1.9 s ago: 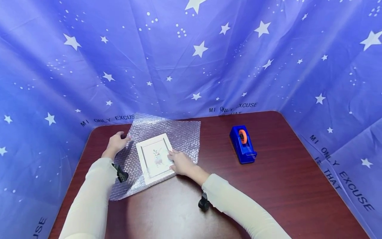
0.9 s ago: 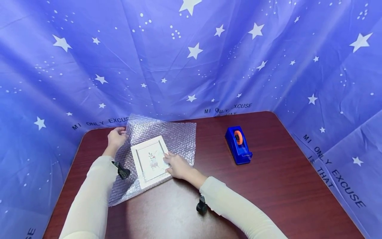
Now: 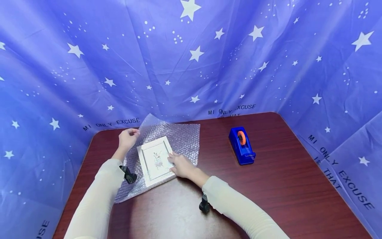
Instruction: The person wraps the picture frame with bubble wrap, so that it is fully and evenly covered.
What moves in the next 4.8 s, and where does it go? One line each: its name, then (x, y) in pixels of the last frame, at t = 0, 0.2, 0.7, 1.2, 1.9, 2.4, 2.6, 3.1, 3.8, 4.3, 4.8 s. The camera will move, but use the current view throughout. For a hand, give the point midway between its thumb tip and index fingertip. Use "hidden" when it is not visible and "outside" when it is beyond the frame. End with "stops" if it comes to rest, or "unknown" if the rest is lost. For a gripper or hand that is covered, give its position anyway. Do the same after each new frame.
left hand: (140, 133) (141, 133) (146, 130) (146, 137) (151, 155) (154, 164) (157, 168) (157, 171) stops

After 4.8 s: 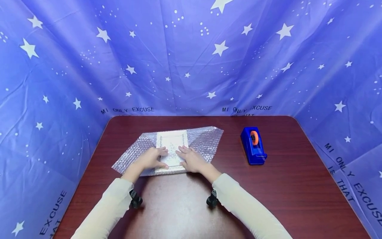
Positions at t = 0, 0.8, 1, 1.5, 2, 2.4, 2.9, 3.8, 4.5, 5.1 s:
white picture frame: (172, 151) (183, 151) stops
bubble wrap sheet: (170, 151) (181, 151) (181, 151) (181, 151) (181, 151) (181, 151) (181, 152) (173, 152) stops
left hand: (171, 162) (186, 160) stops
right hand: (180, 158) (191, 158) (191, 158) (202, 151) (232, 145) (230, 149) (224, 147) (193, 146) (192, 153) (190, 153)

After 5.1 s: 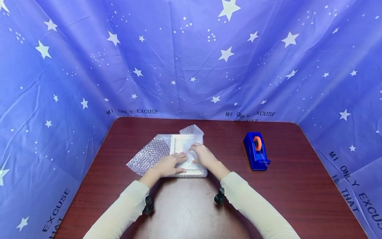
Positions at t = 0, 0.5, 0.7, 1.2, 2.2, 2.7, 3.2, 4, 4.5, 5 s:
right hand: (193, 156) (192, 155) (192, 155) (192, 155) (198, 142) (201, 148) (194, 163) (197, 157) (193, 160) (194, 160)

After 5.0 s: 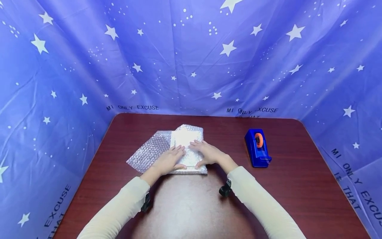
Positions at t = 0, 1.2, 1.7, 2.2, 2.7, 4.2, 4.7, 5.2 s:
left hand: (188, 160) (188, 160) (188, 156) (167, 152) (140, 153) (137, 159) (140, 156) (145, 151)

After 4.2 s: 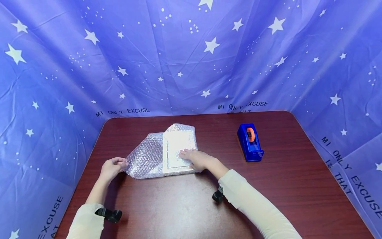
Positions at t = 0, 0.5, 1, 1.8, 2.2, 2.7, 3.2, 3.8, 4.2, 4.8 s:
bubble wrap sheet: (168, 153) (168, 152) (169, 152) (178, 150) stops
left hand: (129, 164) (132, 160) (136, 155) (166, 143) (178, 144) (171, 145) (176, 143) (185, 155) (185, 155) (171, 159)

